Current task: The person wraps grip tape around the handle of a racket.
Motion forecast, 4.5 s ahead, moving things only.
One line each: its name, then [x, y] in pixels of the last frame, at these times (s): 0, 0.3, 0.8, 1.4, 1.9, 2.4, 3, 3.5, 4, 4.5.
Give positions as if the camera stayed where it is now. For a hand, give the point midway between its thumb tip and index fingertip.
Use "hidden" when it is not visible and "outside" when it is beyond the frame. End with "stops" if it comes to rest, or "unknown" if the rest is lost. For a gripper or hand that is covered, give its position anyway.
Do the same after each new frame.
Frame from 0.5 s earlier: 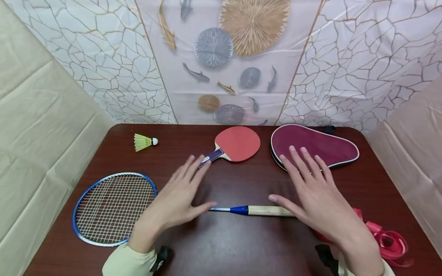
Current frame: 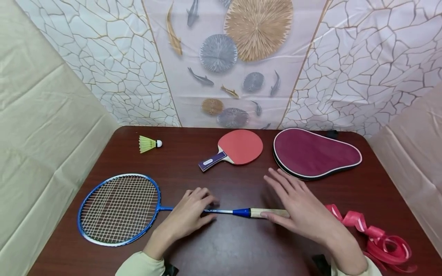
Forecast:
blue and white badminton racket: [168, 209] [168, 209] [168, 209] [167, 207] [163, 175] [159, 184] [159, 187] [147, 187] stops
red grip tape: [373, 234] [373, 234] [373, 234] [373, 234] [373, 234] [373, 234] [373, 234] [373, 234] [309, 198] [371, 223]
left hand: [222, 209] [218, 210] [218, 210] [217, 208] [222, 194] [236, 197] [237, 199] [229, 192] stops
right hand: [267, 195] [260, 210] [258, 216] [259, 212] [261, 202] [260, 206] [260, 207] [316, 202] [310, 192] [307, 215]

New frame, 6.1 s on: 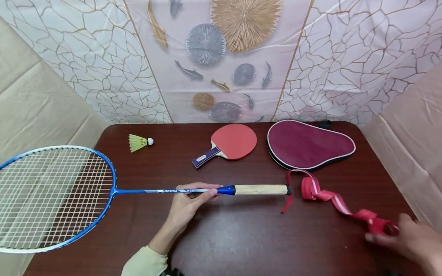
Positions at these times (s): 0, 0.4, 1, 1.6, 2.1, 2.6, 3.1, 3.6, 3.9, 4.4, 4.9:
blue and white badminton racket: [131, 192] [131, 192] [131, 191] [132, 192] [132, 191] [132, 191] [132, 192] [132, 191] [137, 174] [130, 171] [124, 187]
red grip tape: hidden [343, 206] [322, 193] [316, 197] [307, 227] [281, 226] [274, 212] [269, 209] [268, 211] [264, 211] [264, 213]
left hand: [220, 189] [221, 189] [222, 190] [222, 190] [222, 189] [221, 189] [221, 189] [221, 189] [219, 187] [228, 186] [232, 189]

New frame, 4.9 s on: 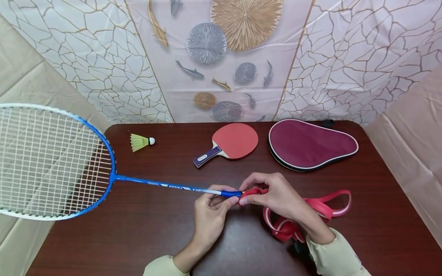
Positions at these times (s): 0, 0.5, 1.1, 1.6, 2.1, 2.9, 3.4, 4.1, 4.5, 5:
blue and white badminton racket: [132, 179] [132, 180] [134, 178] [135, 175] [134, 177] [134, 177] [133, 191] [135, 190] [139, 185] [142, 180]
left hand: [240, 192] [237, 191] [237, 191] [236, 190] [237, 189] [237, 189] [238, 189] [242, 193] [244, 196] [247, 200]
right hand: [245, 195] [250, 189] [247, 194] [243, 192] [245, 191] [243, 191] [245, 194] [255, 197] [253, 195] [251, 198]

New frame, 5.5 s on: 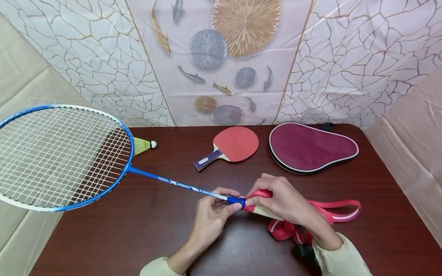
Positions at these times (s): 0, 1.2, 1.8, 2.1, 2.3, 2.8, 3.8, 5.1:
blue and white badminton racket: [145, 174] [140, 178] [143, 175] [147, 175] [148, 176] [143, 183] [142, 179] [139, 183]
left hand: [245, 199] [247, 203] [246, 199] [247, 201] [249, 204] [251, 206] [246, 204] [245, 203]
right hand: [250, 201] [252, 200] [249, 207] [252, 210] [258, 211] [269, 214] [253, 205] [252, 204]

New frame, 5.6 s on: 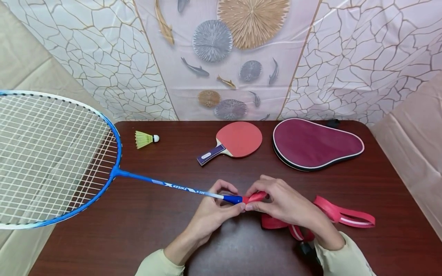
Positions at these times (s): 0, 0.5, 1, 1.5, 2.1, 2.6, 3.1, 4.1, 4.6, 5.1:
blue and white badminton racket: [135, 176] [140, 176] [145, 171] [145, 171] [142, 174] [146, 168] [146, 165] [138, 171] [131, 172] [130, 171]
red grip tape: [290, 227] [290, 232] [291, 240] [289, 234] [295, 231] [292, 231] [291, 229] [292, 233] [345, 223] [346, 226]
left hand: [245, 198] [248, 203] [251, 209] [252, 209] [251, 208] [250, 206] [244, 195] [247, 196] [241, 191] [243, 192]
right hand: [249, 204] [255, 208] [268, 218] [267, 202] [261, 200] [258, 208] [254, 199] [257, 203] [264, 195] [259, 190]

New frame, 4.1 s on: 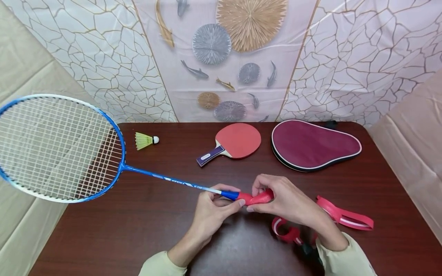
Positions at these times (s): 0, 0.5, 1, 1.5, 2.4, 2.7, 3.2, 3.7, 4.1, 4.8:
blue and white badminton racket: [139, 171] [132, 172] [131, 171] [133, 169] [132, 175] [134, 174] [146, 156] [145, 157] [144, 157] [148, 151]
red grip tape: [290, 232] [341, 222] [342, 224] [341, 224] [344, 226] [344, 227] [294, 229] [299, 228] [310, 224] [312, 229]
left hand: [246, 195] [240, 191] [242, 191] [239, 189] [245, 193] [247, 196] [247, 198] stops
right hand: [256, 202] [262, 195] [257, 190] [250, 188] [253, 193] [256, 193] [254, 200] [255, 206] [260, 200] [256, 201]

